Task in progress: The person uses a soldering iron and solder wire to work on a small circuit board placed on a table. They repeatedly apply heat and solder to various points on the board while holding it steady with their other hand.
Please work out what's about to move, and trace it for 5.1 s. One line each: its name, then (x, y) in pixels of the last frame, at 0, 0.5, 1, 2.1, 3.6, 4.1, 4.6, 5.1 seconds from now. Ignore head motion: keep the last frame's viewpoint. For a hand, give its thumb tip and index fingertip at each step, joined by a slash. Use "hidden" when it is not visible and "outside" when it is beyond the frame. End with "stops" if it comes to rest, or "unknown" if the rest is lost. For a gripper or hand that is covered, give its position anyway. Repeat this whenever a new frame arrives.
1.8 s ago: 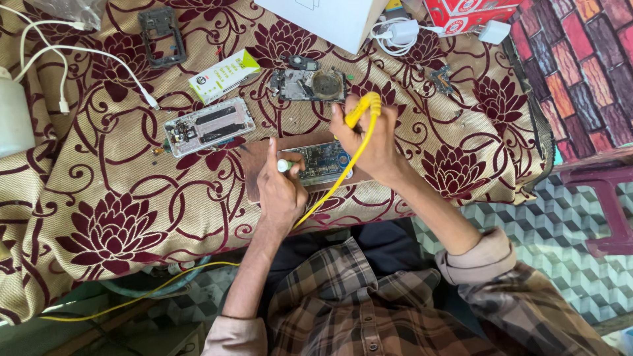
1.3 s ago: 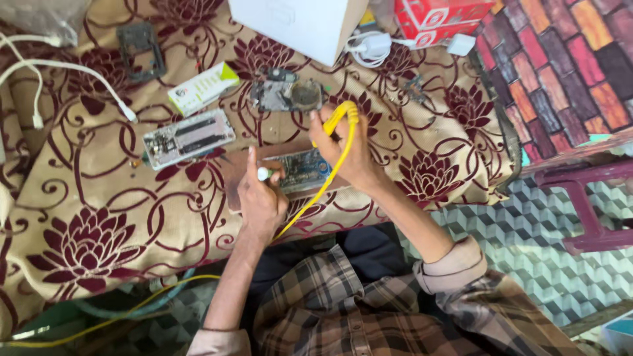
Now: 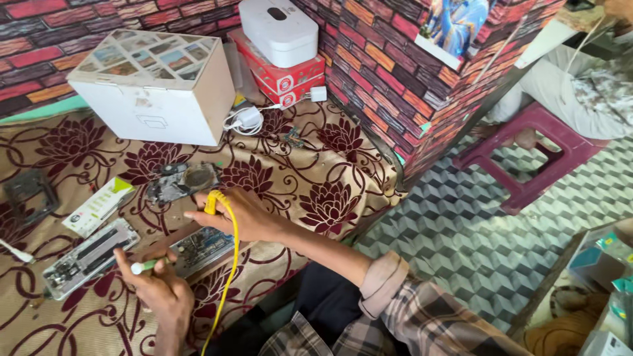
green screwdriver with white cap: (146, 265) (147, 270) (145, 277) (147, 272) (151, 276) (146, 278) stops
left hand: (161, 269)/(120, 256) (161, 269)/(119, 255) (157, 270)/(114, 261) (160, 266)/(117, 258) (160, 271)/(120, 260) (160, 276)/(116, 263) (161, 281)/(117, 268) (161, 285)/(117, 273)
right hand: (193, 221)/(212, 217) (184, 220)/(205, 221) (191, 211)/(210, 218) (184, 231)/(204, 225) (192, 217)/(213, 225) (196, 218)/(214, 227) stops

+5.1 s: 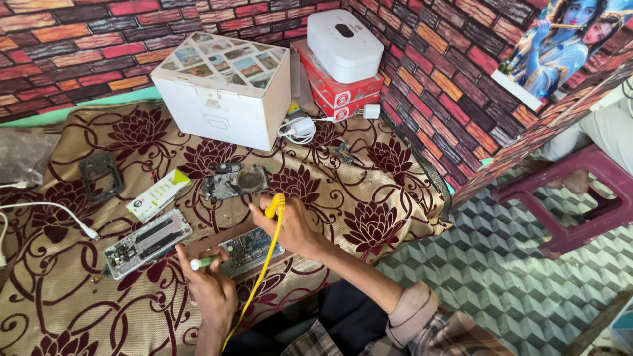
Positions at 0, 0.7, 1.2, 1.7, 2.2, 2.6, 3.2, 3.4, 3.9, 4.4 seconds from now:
yellow soldering iron: (272, 210) (276, 212) (272, 219) (278, 215) (314, 181) (276, 183) (268, 186) (268, 189) (319, 208) (317, 220)
right hand: (257, 212)/(269, 226) (256, 225)/(265, 224) (256, 225)/(267, 227) (266, 210)/(271, 219) (326, 180)/(317, 181) (274, 182)/(275, 180) (268, 186)/(269, 188) (268, 187)/(269, 188) (333, 197)/(321, 202) (331, 213)/(323, 214)

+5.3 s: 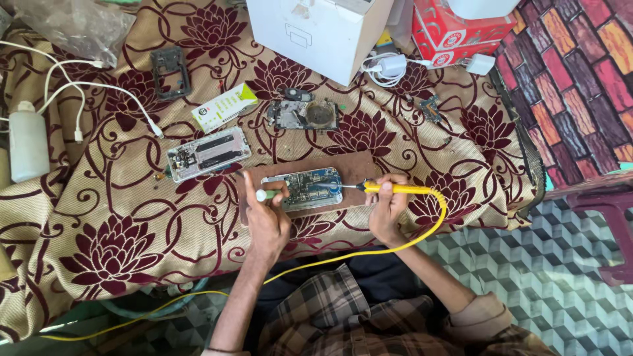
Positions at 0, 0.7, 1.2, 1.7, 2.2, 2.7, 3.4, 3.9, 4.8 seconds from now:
yellow soldering iron: (374, 187) (353, 159) (339, 152) (363, 160) (380, 120) (348, 123) (347, 121) (380, 175) (374, 183)
right hand: (386, 182)/(380, 181) (339, 149)/(347, 165) (316, 154)/(339, 159) (346, 148)/(356, 169) (385, 122)/(382, 119) (349, 123)/(349, 121) (348, 123)/(349, 120) (400, 165)/(392, 166) (391, 177)/(387, 180)

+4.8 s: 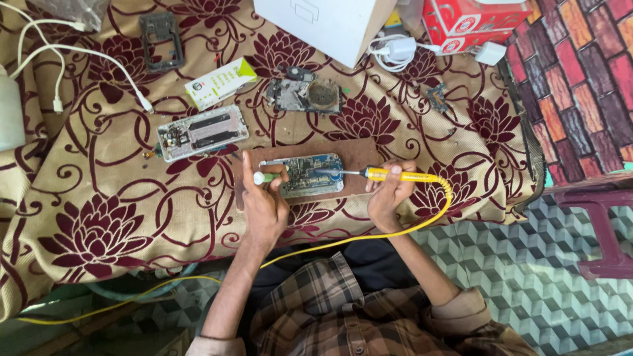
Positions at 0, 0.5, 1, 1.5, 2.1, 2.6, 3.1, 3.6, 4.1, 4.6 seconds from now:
yellow soldering iron: (377, 174) (373, 175) (380, 174) (375, 173) (370, 178) (356, 146) (346, 124) (346, 146) (359, 146) (377, 127)
left hand: (272, 182)/(245, 155) (270, 184)/(243, 154) (270, 183)/(242, 153) (270, 181)/(244, 155) (271, 186)/(247, 156) (270, 184)/(244, 148) (273, 182)/(264, 147) (276, 176)/(259, 143) (273, 171)/(253, 139) (268, 178)/(245, 150)
right hand: (395, 169)/(390, 171) (389, 171)/(385, 172) (401, 169)/(395, 168) (395, 168)/(390, 168) (385, 170)/(385, 170) (340, 136)/(352, 149) (330, 118)/(327, 126) (328, 135)/(344, 153) (341, 141)/(357, 156) (387, 128)/(386, 128)

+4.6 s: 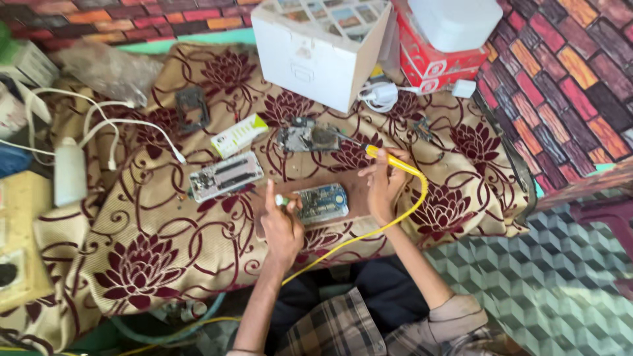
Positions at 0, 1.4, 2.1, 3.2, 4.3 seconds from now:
yellow soldering iron: (375, 152) (390, 188) (382, 194) (392, 182) (388, 180)
right hand: (382, 151)/(383, 152) (411, 175)/(396, 181) (401, 185)/(388, 189) (406, 186)/(395, 180) (404, 174)/(388, 182)

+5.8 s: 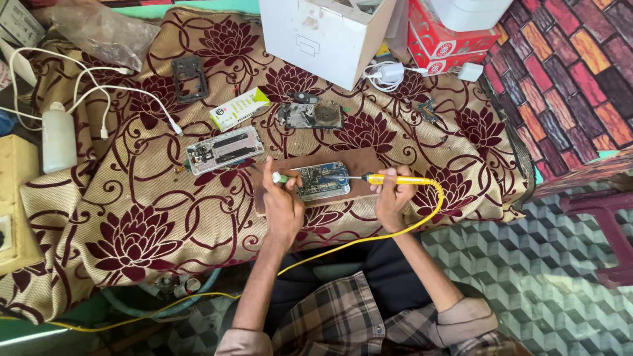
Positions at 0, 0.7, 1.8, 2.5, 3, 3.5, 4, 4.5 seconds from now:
yellow soldering iron: (377, 179) (328, 147) (360, 158) (376, 182) (364, 119) (360, 118) (360, 123) (386, 161)
right hand: (388, 170)/(382, 177) (312, 145)/(324, 146) (353, 148)/(366, 163) (384, 177)/(380, 177) (373, 111)/(361, 117) (364, 116)/(360, 115) (363, 118)/(358, 117) (394, 161)/(386, 154)

